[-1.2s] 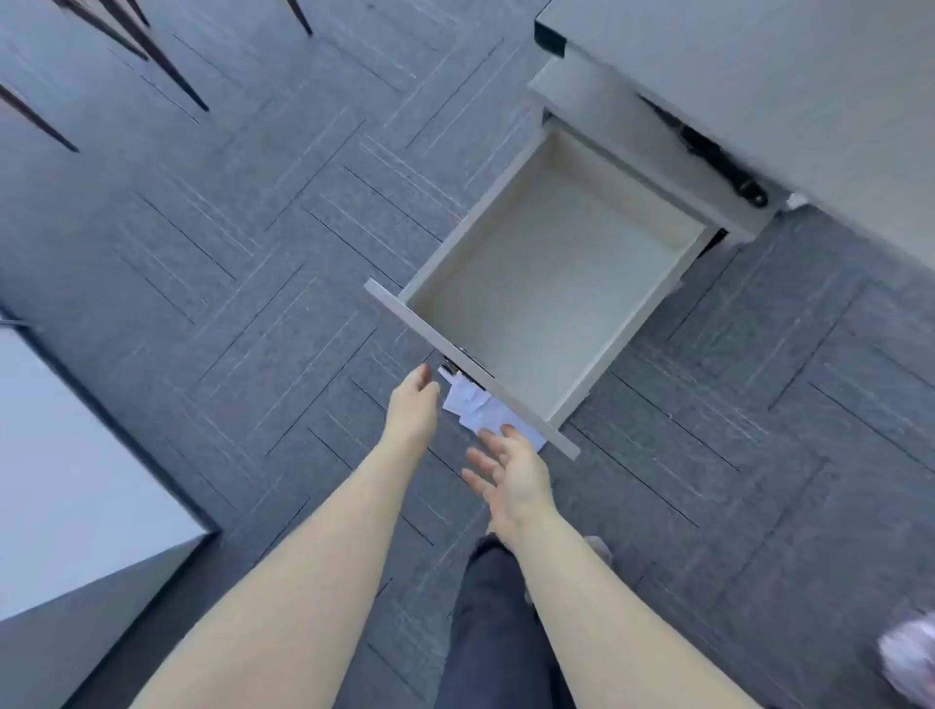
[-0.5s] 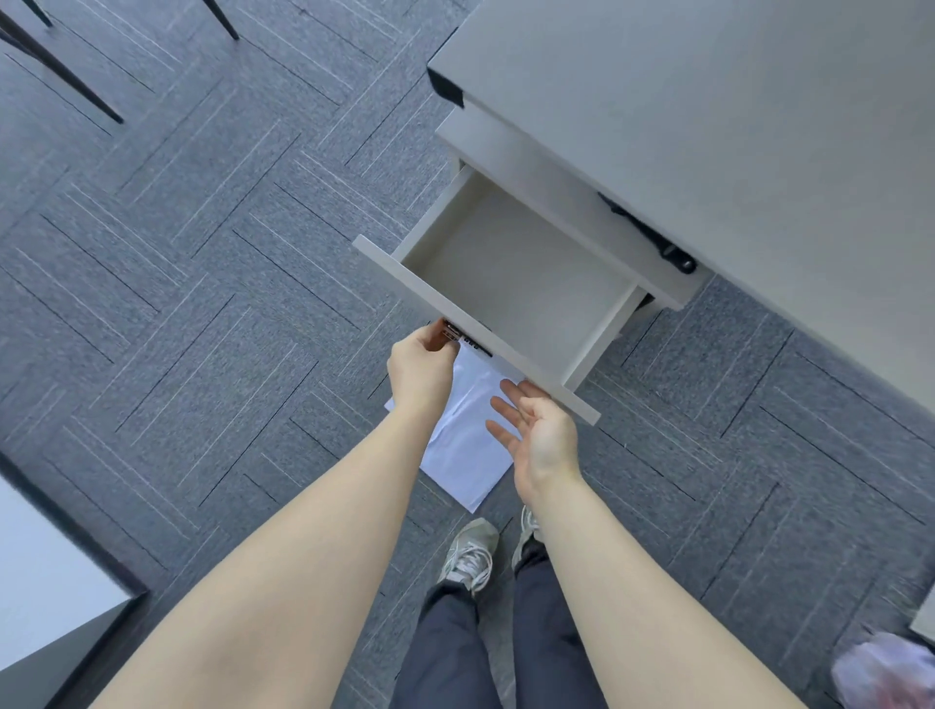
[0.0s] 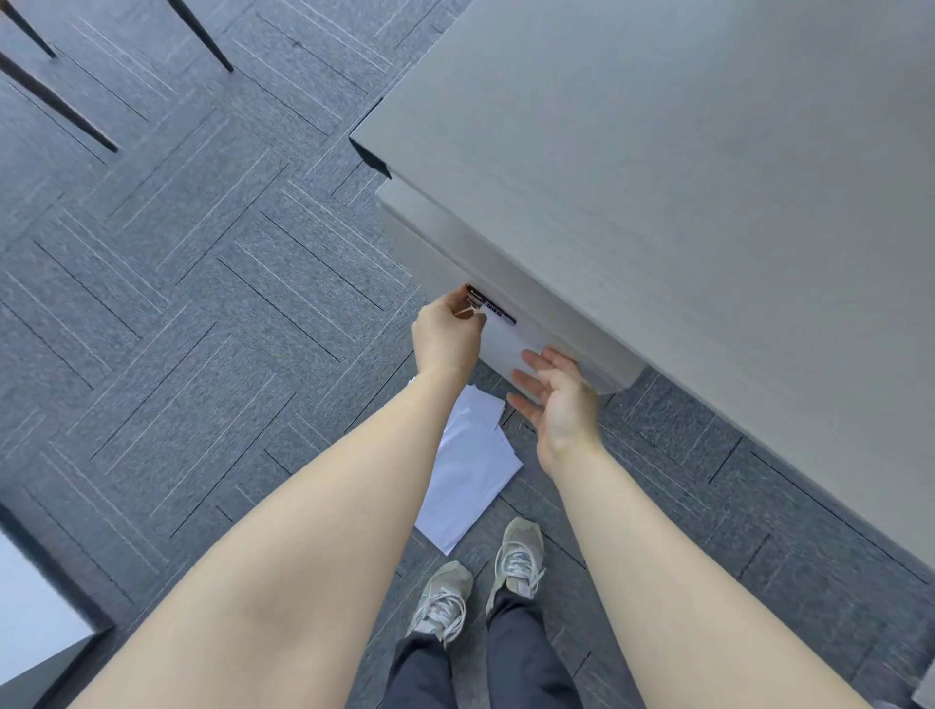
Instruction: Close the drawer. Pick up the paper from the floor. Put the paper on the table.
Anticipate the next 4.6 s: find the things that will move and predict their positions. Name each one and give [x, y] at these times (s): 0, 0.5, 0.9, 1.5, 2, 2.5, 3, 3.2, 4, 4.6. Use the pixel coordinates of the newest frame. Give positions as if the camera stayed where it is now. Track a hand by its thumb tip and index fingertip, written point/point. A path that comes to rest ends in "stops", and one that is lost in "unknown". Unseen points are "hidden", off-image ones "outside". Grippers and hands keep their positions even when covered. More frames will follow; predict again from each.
stack of white paper sheets: [465, 468] [465, 468] [465, 468] [465, 468] [453, 450] [451, 439] [433, 355] [459, 226] [729, 95] [697, 36]
left hand: [479, 320]/[483, 292] [480, 299]/[466, 300] [476, 293]/[467, 315] [379, 435]/[380, 432] [402, 422]/[389, 410] [410, 449]/[415, 442] [334, 422]/[339, 407] [248, 307]/[272, 292] outside outside
right hand: [539, 369]/[539, 349] [549, 380]/[544, 349] [537, 368]/[543, 345] [454, 497]/[469, 484] [474, 485]/[495, 500] [449, 470]/[452, 466] [412, 461]/[410, 459] [414, 405]/[420, 421] outside outside

